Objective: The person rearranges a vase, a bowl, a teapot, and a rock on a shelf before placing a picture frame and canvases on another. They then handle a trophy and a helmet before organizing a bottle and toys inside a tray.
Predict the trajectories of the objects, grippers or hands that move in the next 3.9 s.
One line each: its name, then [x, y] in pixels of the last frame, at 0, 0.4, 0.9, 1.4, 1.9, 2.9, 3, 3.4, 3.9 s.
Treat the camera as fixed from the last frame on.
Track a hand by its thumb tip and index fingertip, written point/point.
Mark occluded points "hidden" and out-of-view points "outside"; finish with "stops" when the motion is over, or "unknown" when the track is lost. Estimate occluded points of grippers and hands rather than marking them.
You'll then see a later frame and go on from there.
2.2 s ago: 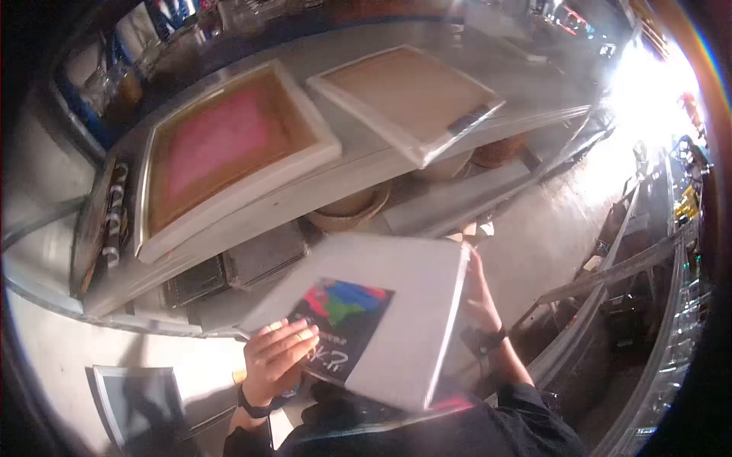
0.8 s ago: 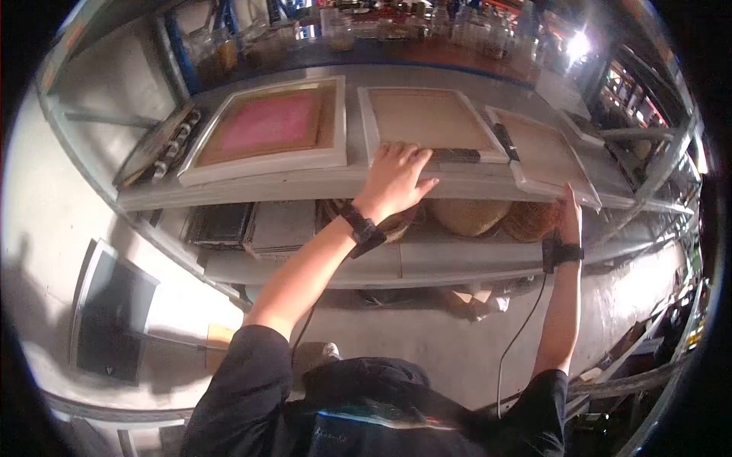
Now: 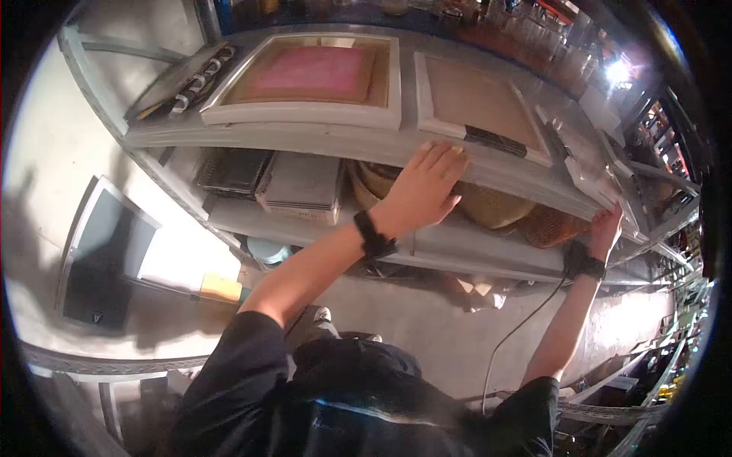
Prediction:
white wrapped canvas with colorful label: [589, 166] [504, 101] [471, 94] [470, 88] [510, 136] hidden hidden hidden hidden
white wrapped canvas with colorful label: [478, 105] [478, 105] [478, 105] [478, 105] [480, 146] [542, 167] [569, 162] [536, 149] [543, 125]
left hand: [456, 197]/[466, 157] [440, 176]/[428, 120] [433, 174]/[424, 130] [449, 154]/[427, 108] [451, 254]/[456, 211] [412, 189]/[420, 178] [394, 165]/[402, 157] [411, 174]/[409, 162] [507, 234]/[501, 205]
right hand: [613, 201]/[608, 200] [541, 142]/[529, 152] [497, 148]/[504, 128] [472, 147]/[477, 112] [554, 198]/[559, 162] [599, 223]/[600, 207] [625, 234]/[630, 211] [625, 237]/[629, 202] [553, 230]/[567, 212]

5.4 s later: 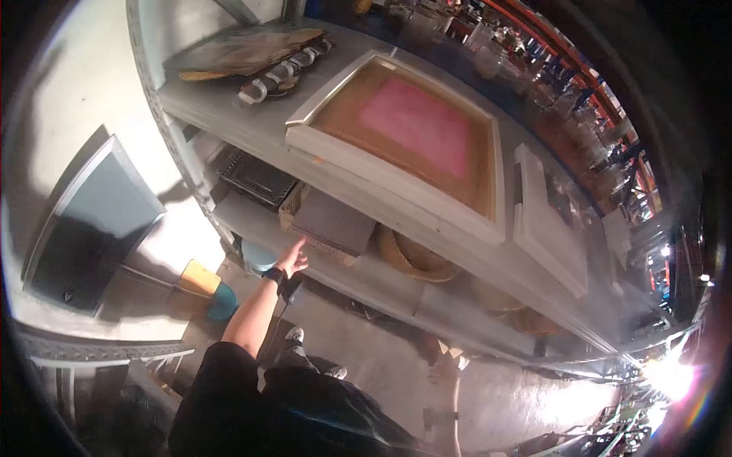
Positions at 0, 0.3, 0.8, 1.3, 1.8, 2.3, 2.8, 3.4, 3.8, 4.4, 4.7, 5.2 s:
stack of flat gray boxes with gold logo: [332, 223] [333, 228] [340, 235] [323, 249] [389, 356] [511, 432] [608, 366] [603, 295] stops
left hand: [304, 238]/[300, 245] [304, 218]/[305, 223] [317, 214]/[317, 222] [266, 262]/[267, 264] [322, 375]/[321, 365] [466, 442]/[465, 428] [577, 357]/[567, 359] [586, 356]/[603, 335] [595, 331]/[610, 313] [512, 389]/[508, 383] [495, 387]/[494, 382] [477, 391]/[473, 387]
right hand: [438, 368]/[436, 365] [413, 406]/[406, 403] [370, 423]/[367, 418] [369, 360]/[370, 360] [391, 380]/[380, 373] outside/[477, 451] [600, 402]/[603, 388] [607, 321]/[602, 317] [615, 303]/[610, 298] [561, 384]/[554, 381] [484, 410]/[480, 408] [481, 432]/[476, 432]

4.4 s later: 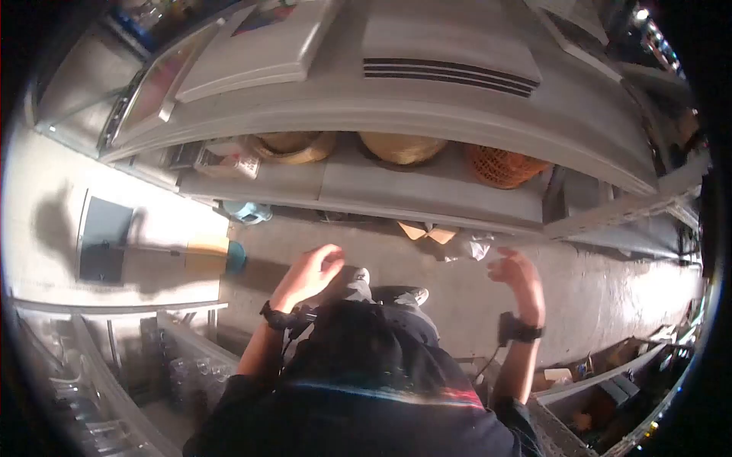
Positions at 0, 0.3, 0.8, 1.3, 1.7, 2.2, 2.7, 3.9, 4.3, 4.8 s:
left hand: [341, 261]/[342, 253] [333, 259]/[336, 253] [322, 268]/[325, 263] [409, 279]/[410, 269] [528, 312]/[528, 310] [601, 291]/[598, 286] [645, 291]/[640, 287] [674, 276]/[672, 276] [688, 283]/[686, 282] unknown
right hand: [514, 263]/[504, 255] [452, 310]/[449, 307] [443, 343]/[440, 343] [471, 355]/[467, 355] [497, 373]/[495, 372] [570, 360]/[567, 360] [579, 372]/[579, 371] [654, 343]/[655, 344] [665, 334]/[666, 334] [693, 293]/[691, 293]

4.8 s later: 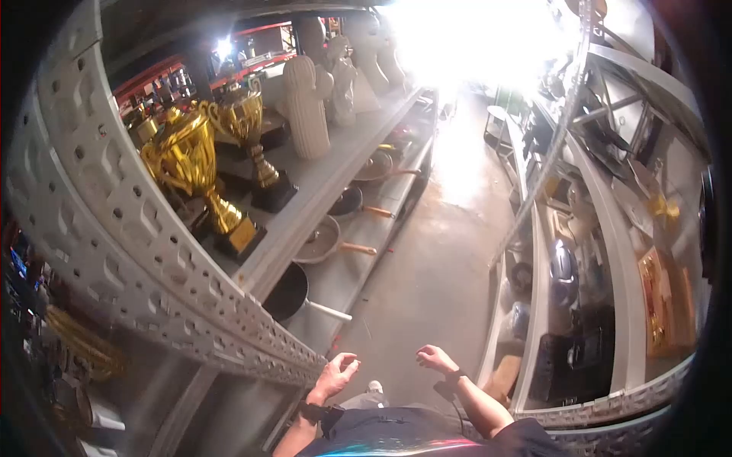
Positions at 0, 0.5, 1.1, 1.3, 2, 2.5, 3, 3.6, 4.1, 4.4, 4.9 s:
pale gold trophy with tall finial: [248, 139] [248, 139] [248, 139] [249, 145] [265, 128] [272, 129] stops
bright gold trophy with plaque: [200, 183] [200, 183] [200, 183] [200, 183] [200, 183] [200, 183] [201, 187] [221, 173] [228, 160] [218, 170] [214, 175]
left hand: [357, 364]/[354, 357] [367, 271]/[365, 264] [317, 155]/[290, 142] [284, 153]/[252, 148] [283, 133]/[272, 131] [283, 152]/[261, 141] [241, 201]/[220, 209] [241, 178]/[233, 185] [248, 167]/[235, 171] [235, 176]/[224, 182] [233, 182]/[221, 185]
right hand: [420, 352]/[417, 352] [410, 281]/[406, 284] [425, 244]/[421, 246] [423, 247]/[418, 250] [424, 248]/[420, 251] [422, 249]/[418, 252] [417, 250]/[415, 254] [418, 253]/[416, 258] [421, 256]/[418, 261] stops

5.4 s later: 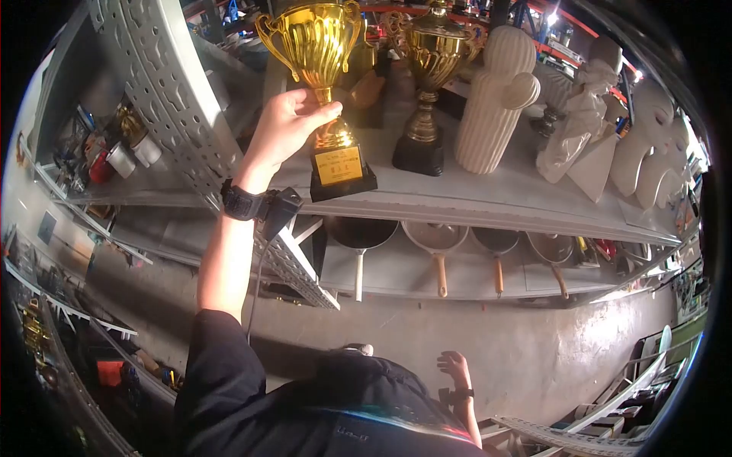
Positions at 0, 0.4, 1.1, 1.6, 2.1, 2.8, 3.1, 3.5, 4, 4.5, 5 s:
pale gold trophy with tall finial: [429, 89] [429, 89] [429, 89] [429, 89] [429, 89] [429, 89] [429, 89] [427, 92] [450, 74] stops
bright gold trophy with plaque: [324, 89] [322, 92] [313, 83] [305, 86] [307, 85] [321, 84] [324, 82] [324, 82] [324, 82] [324, 82] hidden
left hand: [335, 108]/[335, 103] [335, 111]/[334, 107] [322, 106]/[318, 96] [318, 108]/[312, 100] [320, 96]/[314, 96] [317, 112]/[301, 93] [288, 261]/[294, 242] [298, 281]/[302, 270] [372, 283]/[379, 279] [535, 321]/[535, 313] [614, 334]/[616, 327]
right hand: [445, 355]/[442, 353] [446, 355]/[442, 353] [444, 356]/[440, 356] [450, 328]/[446, 323] [441, 324]/[437, 319] [487, 269]/[485, 246] [442, 137]/[461, 118] [408, 128]/[435, 122] [472, 249]/[477, 224] [528, 384]/[529, 382] [578, 391]/[576, 389]

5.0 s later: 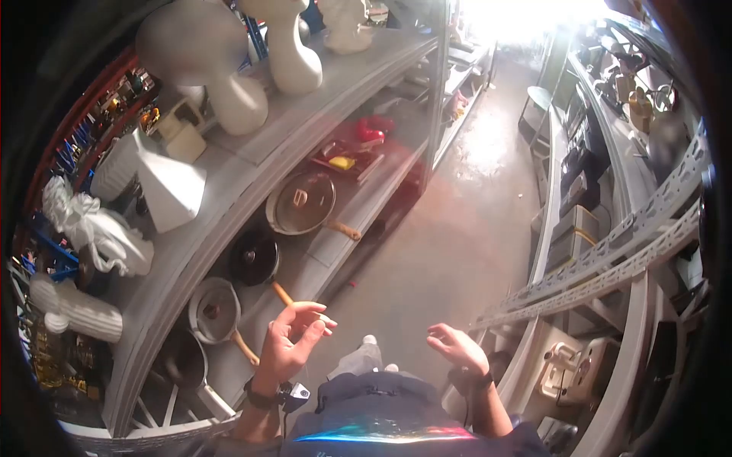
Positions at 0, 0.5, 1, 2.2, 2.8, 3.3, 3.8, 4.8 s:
teal hexagonal tray holding toys: hidden hidden hidden hidden hidden outside outside [499, 15]
left hand: [322, 325]/[323, 310] [393, 174]/[396, 173] [450, 116]/[451, 113] [490, 65]/[488, 67] [467, 75]/[457, 77] [473, 34]/[471, 34] [480, 30]/[478, 31] [491, 25]/[490, 25]
right hand: [428, 340]/[432, 330] [467, 223]/[468, 222] [498, 168]/[496, 173] [520, 87]/[518, 92] [512, 74]/[511, 77] [500, 29]/[498, 27] outside [516, 16]/[516, 13]

